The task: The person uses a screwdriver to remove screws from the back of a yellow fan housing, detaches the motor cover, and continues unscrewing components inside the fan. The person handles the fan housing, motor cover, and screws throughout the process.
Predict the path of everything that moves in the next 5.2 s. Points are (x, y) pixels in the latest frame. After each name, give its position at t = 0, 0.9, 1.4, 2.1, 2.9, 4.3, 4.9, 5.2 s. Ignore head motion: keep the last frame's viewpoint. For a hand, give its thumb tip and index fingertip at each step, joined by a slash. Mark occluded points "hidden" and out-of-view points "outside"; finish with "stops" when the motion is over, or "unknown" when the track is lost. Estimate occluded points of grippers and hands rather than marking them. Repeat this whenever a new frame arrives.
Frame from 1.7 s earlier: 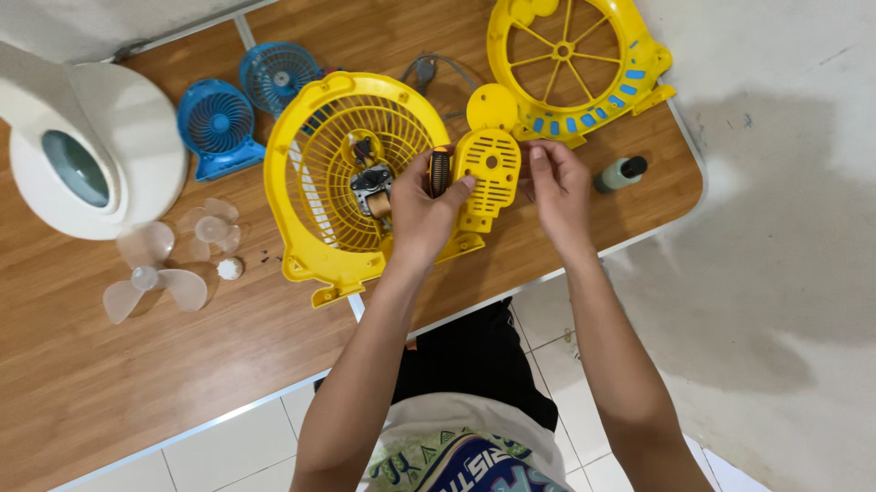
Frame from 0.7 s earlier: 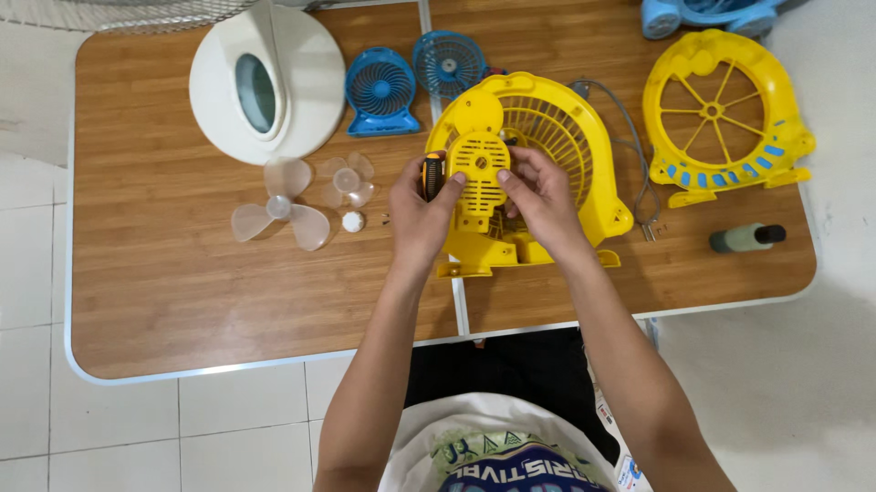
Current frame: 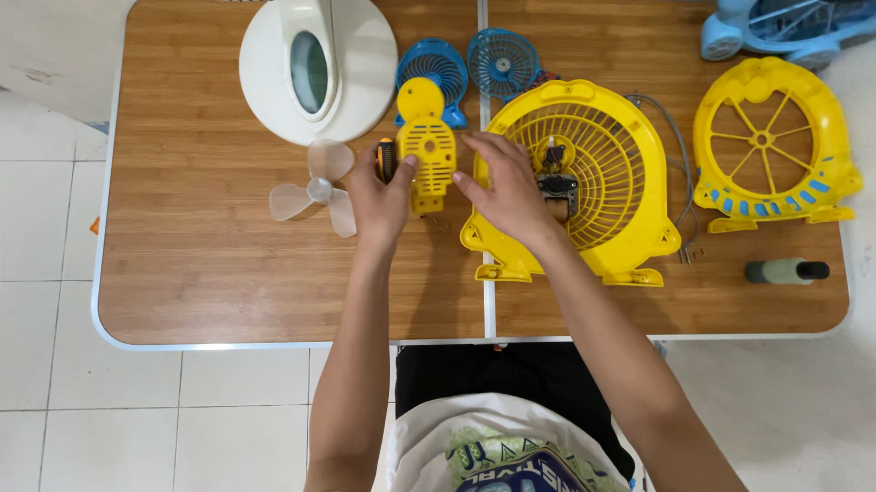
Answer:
yellow slotted motor cover: (426, 146) (439, 150) (442, 151) (455, 150) stops
black and orange screwdriver: (386, 160) (412, 156) (414, 154) (481, 119) (550, 163) (572, 158) stops
left hand: (412, 158)/(396, 148) (427, 155)/(412, 147) (428, 155)/(414, 152) (488, 130)/(479, 108) (552, 176)/(555, 144) (557, 172)/(581, 139) stops
right hand: (455, 179)/(465, 137) (457, 185)/(460, 147) (457, 184)/(459, 147) (533, 155)/(534, 127) (559, 202)/(556, 170) (573, 183)/(574, 176) stops

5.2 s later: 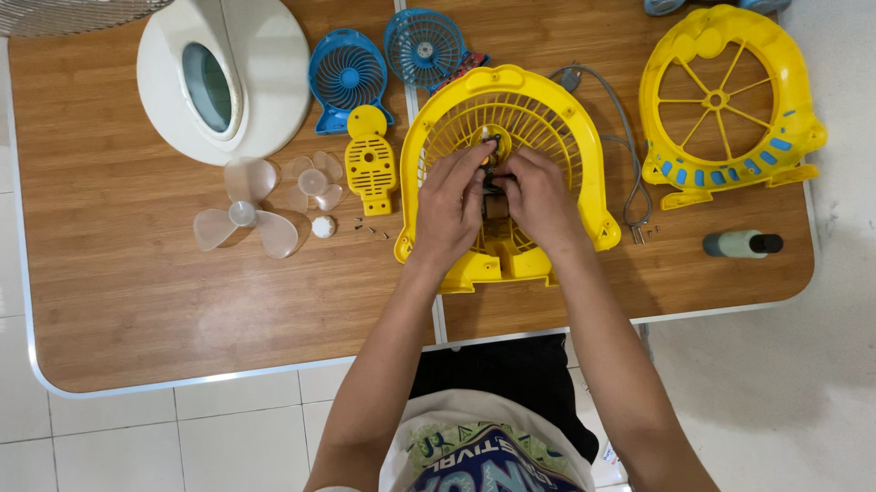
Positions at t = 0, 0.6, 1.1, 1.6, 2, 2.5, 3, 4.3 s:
black and orange screwdriver: (487, 160) (490, 164) (490, 164) (489, 170) (489, 168) (486, 166) (481, 171) (473, 173)
left hand: (478, 174)/(490, 143) (479, 176)/(495, 150) (481, 175)/(495, 150) (499, 180)/(490, 157) (492, 173)/(488, 149) (481, 173)/(490, 150) (497, 182)/(482, 159) (497, 177)/(465, 166)
right hand: (503, 181)/(498, 169) (500, 183)/(500, 173) (500, 182)/(500, 174) (498, 184)/(500, 165) (489, 181)/(495, 161) (486, 183)/(488, 163) (490, 185)/(491, 164) (481, 186)/(483, 161)

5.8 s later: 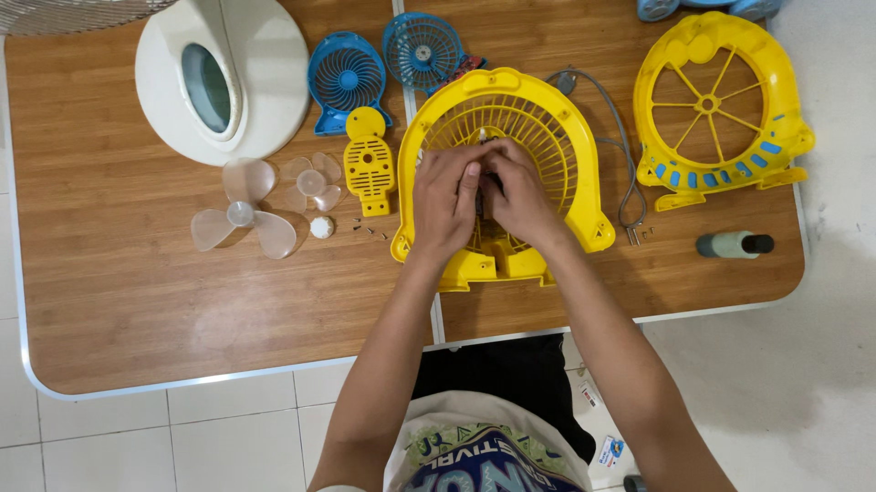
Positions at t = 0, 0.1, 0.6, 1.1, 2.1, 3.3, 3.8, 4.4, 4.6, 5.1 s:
black and orange screwdriver: (474, 164) (473, 158) (469, 160) (472, 167) (475, 168) (482, 159) stops
left hand: (478, 163)/(487, 147) (477, 160)/(474, 139) (469, 163)/(479, 129) (496, 172)/(470, 157) (500, 174)/(466, 157) (474, 174)/(483, 142) (490, 178)/(480, 147) (495, 176)/(480, 152) (497, 180)/(483, 146) (488, 177)/(481, 151)

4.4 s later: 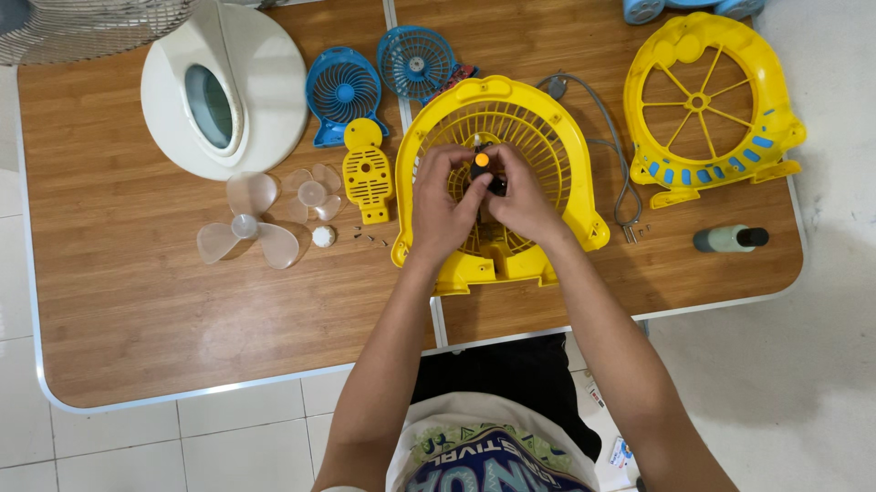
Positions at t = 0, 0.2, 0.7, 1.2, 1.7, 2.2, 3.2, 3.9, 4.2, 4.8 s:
black and orange screwdriver: (480, 165) (483, 164) (478, 164) (477, 162) (479, 168) (469, 165) (468, 160) (457, 160) (454, 160) (441, 160)
left hand: (485, 179)/(470, 157) (487, 183)/(472, 151) (479, 181)/(471, 155) (471, 181)/(473, 144) (486, 180)/(463, 160) (470, 183)/(471, 153) (474, 173)/(458, 154) (464, 171)/(447, 154) (461, 171)/(443, 153) (451, 167)/(433, 154)
right hand: (482, 189)/(481, 163) (482, 186)/(478, 163) (479, 190)/(481, 162) (481, 182)/(471, 164) (479, 187)/(479, 163) (474, 184)/(470, 167) (474, 192)/(471, 165) (475, 189)/(466, 170) (476, 190)/(465, 171) (476, 171)/(473, 163)

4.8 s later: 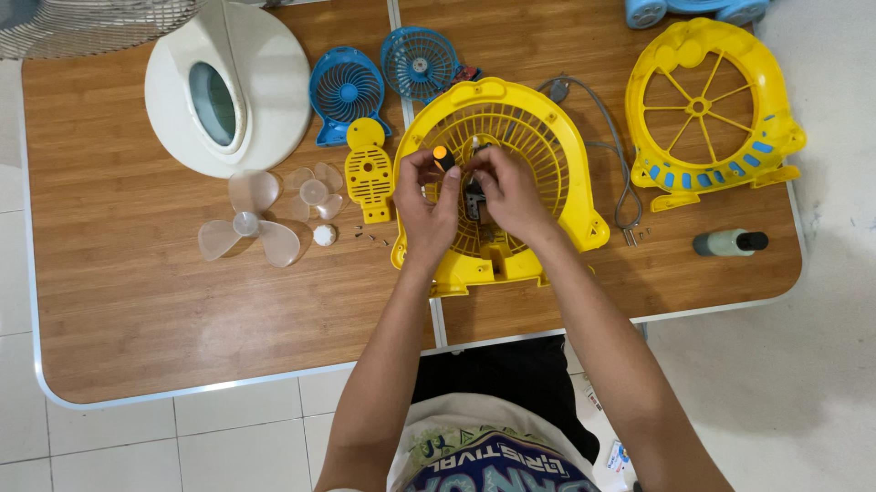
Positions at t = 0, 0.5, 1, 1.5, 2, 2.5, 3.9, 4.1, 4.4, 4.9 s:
black and orange screwdriver: (445, 160) (453, 157) (478, 158) (610, 189) (606, 200) (607, 202) (512, 165) (511, 164) (525, 166) (523, 159)
small metal screw: hidden (491, 159) (538, 171) (642, 198) (628, 236) (630, 239) hidden hidden hidden hidden
left hand: (455, 167)/(437, 154) (461, 168)/(444, 152) (485, 171)/(470, 153) (618, 204)/(599, 184) (612, 212)/(602, 198) (614, 213)/(605, 201) (512, 178)/(506, 155) (512, 180)/(507, 156) (510, 181)/(509, 166) (524, 188)/(525, 165)
right hand: (479, 172)/(476, 164) (497, 163)/(491, 152) (538, 180)/(536, 160) (642, 209)/(643, 192) (630, 239)/(636, 223) (630, 239)/(640, 225) (527, 184)/(526, 169) (528, 180)/(527, 161) (522, 174)/(531, 148) (521, 152)/(521, 148)

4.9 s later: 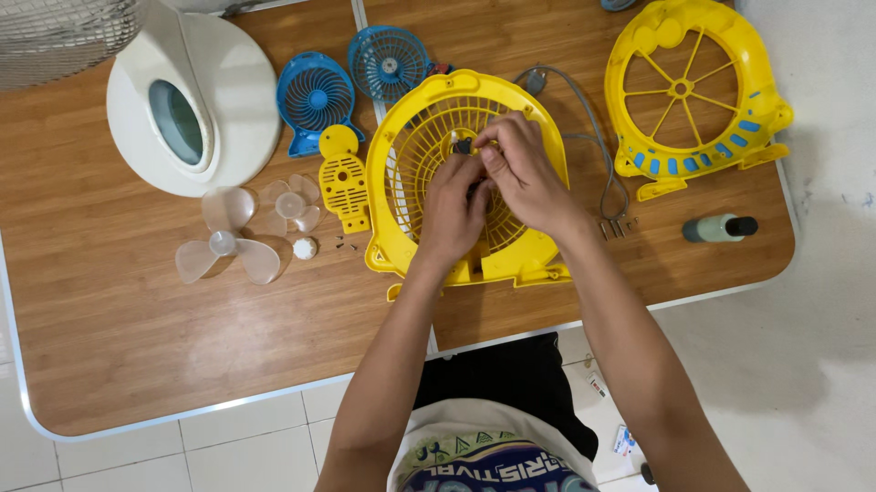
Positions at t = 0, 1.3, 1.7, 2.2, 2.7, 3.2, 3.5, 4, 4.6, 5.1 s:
black and orange screwdriver: (483, 156) (475, 150) (480, 153) (492, 163) stops
right hand: (480, 148)/(482, 144) (461, 147)/(473, 146) (464, 155)/(482, 143) (495, 144)/(492, 141) (489, 159)/(475, 165) (486, 166)/(494, 153) (490, 162)/(484, 161) (482, 171)/(487, 154) (492, 161)/(483, 163) (490, 162)/(483, 157)

